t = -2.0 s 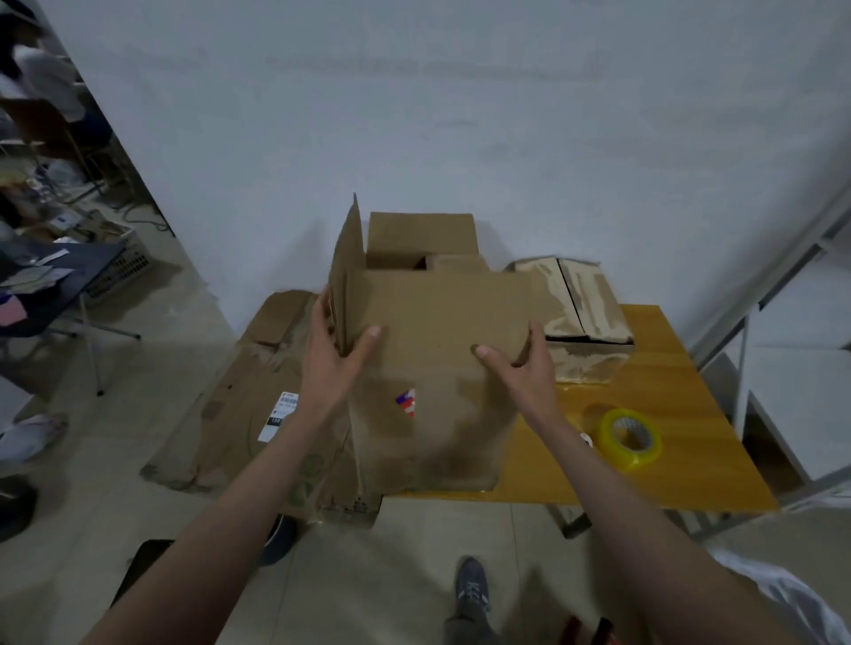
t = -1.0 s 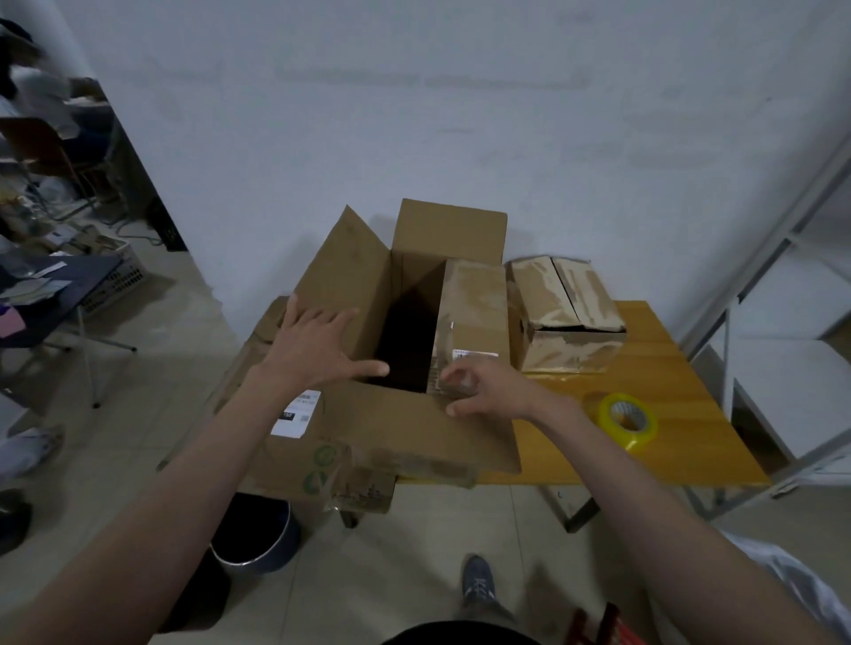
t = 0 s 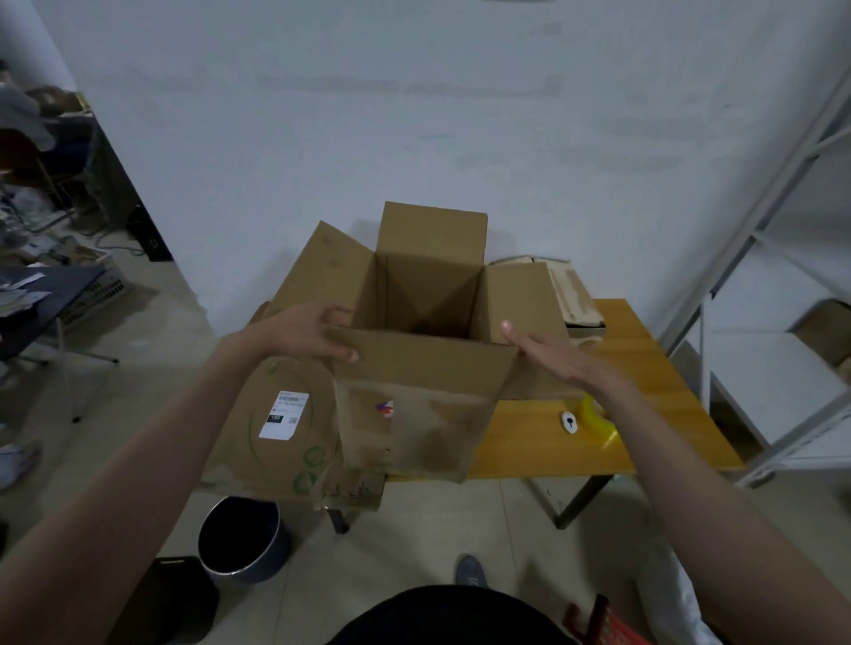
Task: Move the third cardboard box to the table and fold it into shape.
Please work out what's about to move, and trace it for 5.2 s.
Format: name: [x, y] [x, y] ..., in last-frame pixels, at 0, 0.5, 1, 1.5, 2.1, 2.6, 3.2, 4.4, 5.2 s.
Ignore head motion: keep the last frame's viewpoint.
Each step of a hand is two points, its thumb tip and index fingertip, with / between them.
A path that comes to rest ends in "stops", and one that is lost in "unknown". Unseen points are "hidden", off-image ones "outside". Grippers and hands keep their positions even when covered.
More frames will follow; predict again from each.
cardboard box with red and blue sticker: [423, 352] [421, 351] [417, 361] [413, 369] [420, 365] [418, 362] [466, 321] [511, 294] [511, 294]
left hand: [359, 361]/[355, 309] [378, 353]/[370, 286] [383, 336]/[379, 278] [370, 312]/[341, 242] [416, 328]/[409, 321] [405, 344]/[360, 310] [467, 295]/[423, 272] [344, 288]/[324, 270] [316, 380]/[315, 363]
right hand: [505, 322]/[507, 339] [482, 351]/[491, 321] [480, 266]/[486, 251] [479, 266]/[476, 288] [500, 258]/[505, 231] [465, 339]/[486, 331] [515, 287]/[535, 271] [382, 268]/[379, 246] [386, 378]/[389, 361]

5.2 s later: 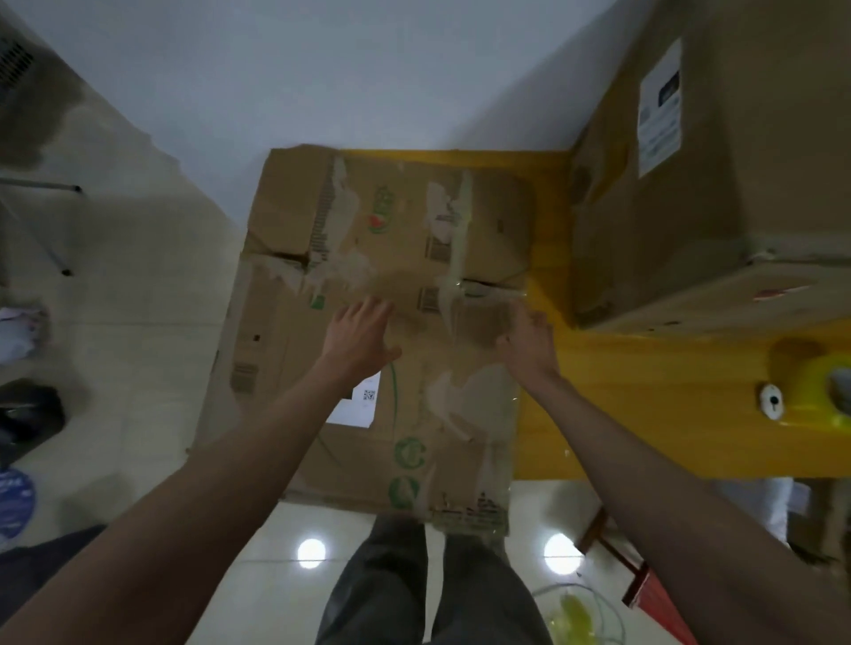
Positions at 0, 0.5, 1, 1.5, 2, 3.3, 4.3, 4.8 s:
large cardboard box with green recycling marks: [372, 339] [360, 335] [362, 339] [376, 339] [390, 306] [505, 333] [488, 294] [475, 280]
left hand: [399, 345]/[390, 307] [487, 347]/[451, 307] [478, 342]/[468, 308] [454, 319]/[445, 279] [338, 154]/[332, 54] [199, 54]/[206, 29] [444, 114]/outside [460, 104]/[403, 26]
right hand: [508, 336]/[508, 300] [496, 307]/[502, 301] [509, 339]/[520, 329] [502, 297]/[510, 285] [621, 140]/[617, 148] outside outside [589, 209]/[606, 104]

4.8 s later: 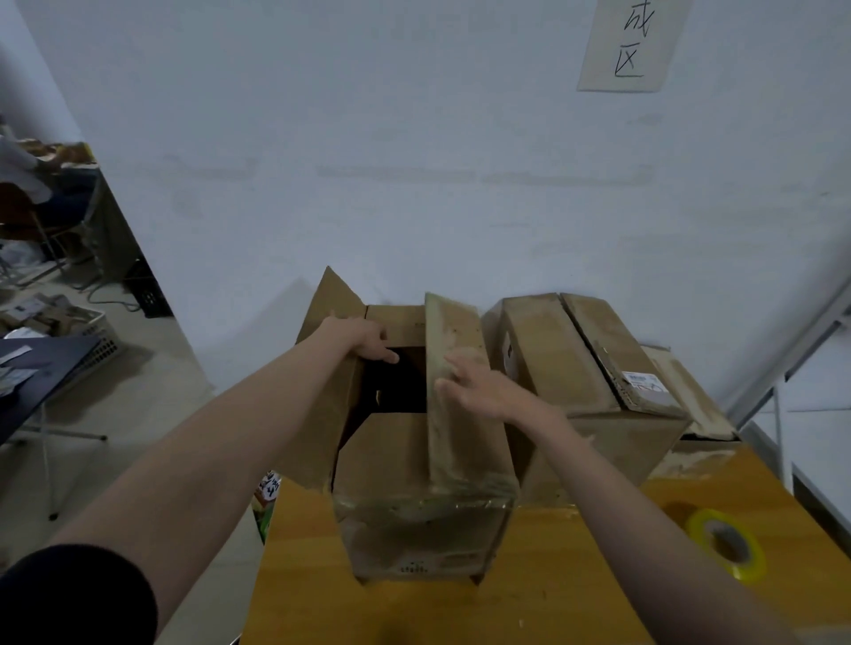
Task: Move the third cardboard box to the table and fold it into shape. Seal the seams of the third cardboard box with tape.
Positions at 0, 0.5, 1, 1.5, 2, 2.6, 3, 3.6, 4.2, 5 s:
large cardboard box with green recycling marks: [415, 439] [424, 441] [431, 437] [430, 437] [436, 438] [432, 431] stops
yellow tape roll: [726, 543] [726, 543] [726, 543] [726, 543] [726, 543] [726, 543] [726, 543] [726, 543] [727, 539] [688, 565]
left hand: [397, 356]/[377, 332] [406, 333]/[405, 323] [409, 398]/[369, 348] [404, 388]/[362, 378] [414, 394]/[363, 366] [466, 367]/[466, 326] [660, 435]/[669, 401] [674, 518]/[665, 490] [643, 532]/[636, 506] [663, 539]/[669, 511]
right hand: [436, 382]/[444, 353] [440, 405]/[450, 374] [449, 398]/[468, 364] [449, 396]/[498, 370] [453, 397]/[499, 362] [509, 381]/[520, 342] [699, 467]/[723, 431] [745, 553]/[745, 524] [723, 560]/[718, 540] [710, 628]/[703, 577]

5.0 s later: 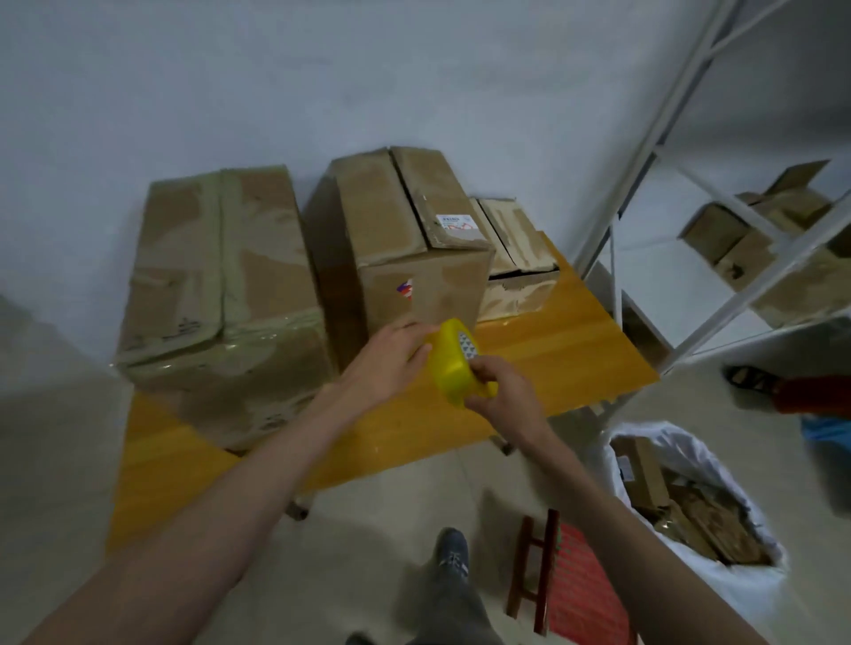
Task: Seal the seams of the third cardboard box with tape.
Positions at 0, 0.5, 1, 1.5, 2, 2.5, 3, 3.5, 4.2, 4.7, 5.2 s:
yellow tape roll: [460, 362] [361, 319] [309, 238] [252, 175] [221, 174] [232, 202] [237, 211] [235, 213] [173, 170] [170, 178] [169, 193]
left hand: [427, 343]/[438, 321] [318, 306]/[322, 296] [254, 181]/[258, 187] [191, 85]/[179, 91] [189, 112]/[180, 110] [210, 141]/[207, 140] [224, 165]/[222, 165] [214, 173]/[231, 176] [215, 174]/[218, 174] [225, 183]/[229, 178] [210, 190]/[235, 178]
right hand: [465, 401]/[467, 367] [379, 365]/[372, 324] [307, 263]/[323, 212] [208, 146]/[242, 139] [172, 157]/[199, 117] [170, 138]/[198, 130] [166, 140]/[202, 136] [162, 141]/[199, 133] [147, 163]/[188, 134] [141, 184]/[173, 176] [129, 179]/[181, 193]

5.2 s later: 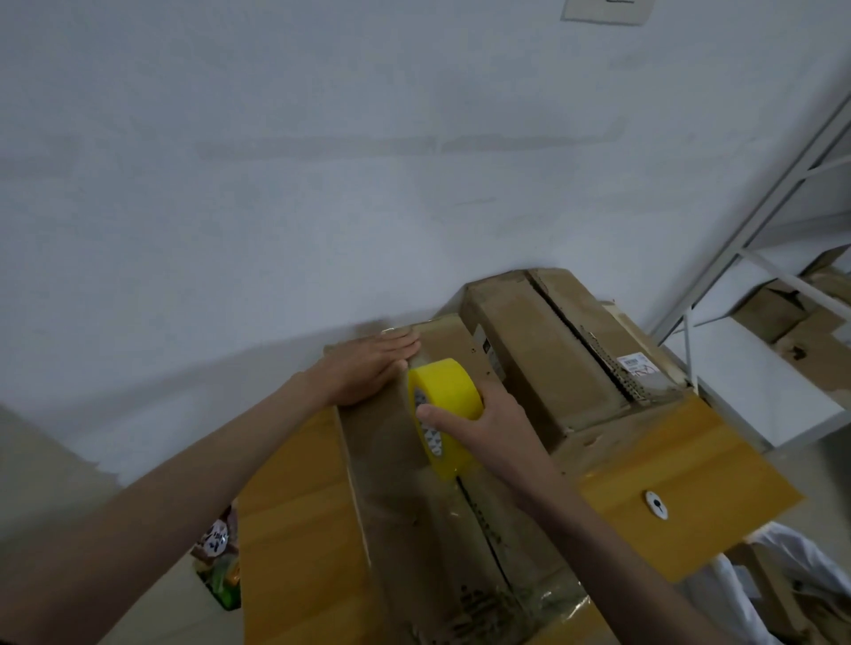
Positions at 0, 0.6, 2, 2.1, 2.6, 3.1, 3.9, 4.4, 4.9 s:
yellow tape roll: [445, 412] [454, 432] [506, 515] [506, 516] [507, 509] [556, 566] [533, 552] [579, 605] outside
left hand: [404, 358]/[418, 336] [401, 391]/[423, 354] [431, 458]/[454, 403] [431, 467]/[453, 407] [461, 531]/[481, 462] [472, 522]/[491, 449] outside/[513, 519] outside/[506, 498] outside/[530, 539]
right hand: [417, 408]/[444, 402] [431, 446]/[460, 441] [489, 507]/[511, 504] [489, 504]/[510, 508] [516, 547]/[520, 490] [561, 597]/[569, 574] [546, 640]/[563, 559] outside outside

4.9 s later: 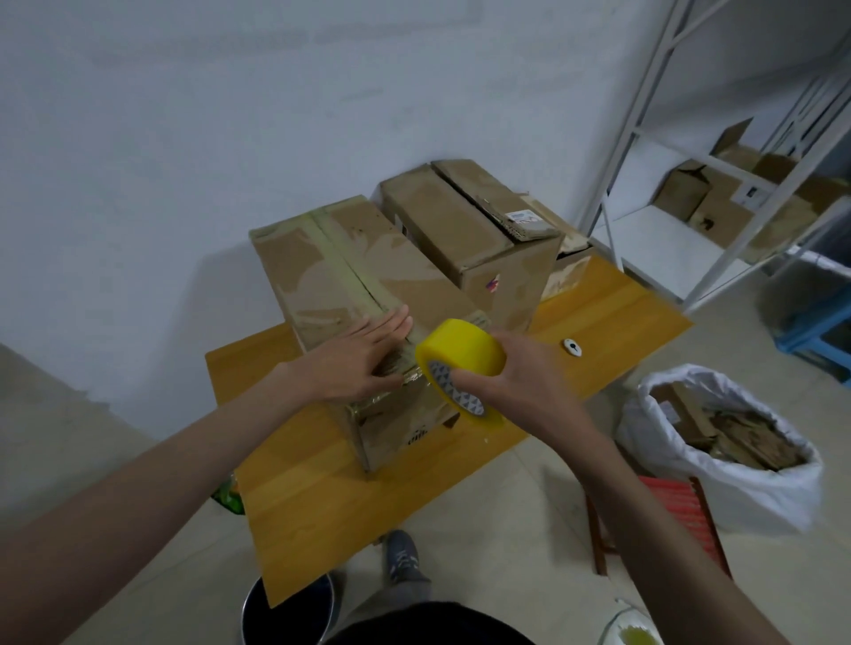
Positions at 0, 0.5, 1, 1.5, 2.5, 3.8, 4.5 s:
yellow tape roll: [463, 370] [437, 372] [420, 385] stops
left hand: [408, 378]/[410, 312] [387, 349]/[405, 310] [385, 348]/[399, 306] [377, 340]/[393, 302] [392, 318]/[402, 288] [569, 322]/[559, 305] [532, 361]/[518, 347]
right hand: [447, 370]/[470, 360] [422, 394]/[446, 359] [405, 416]/[425, 377] [398, 378]/[412, 365] [415, 331]/[432, 331] [618, 317]/[609, 299] [580, 348]/[567, 346]

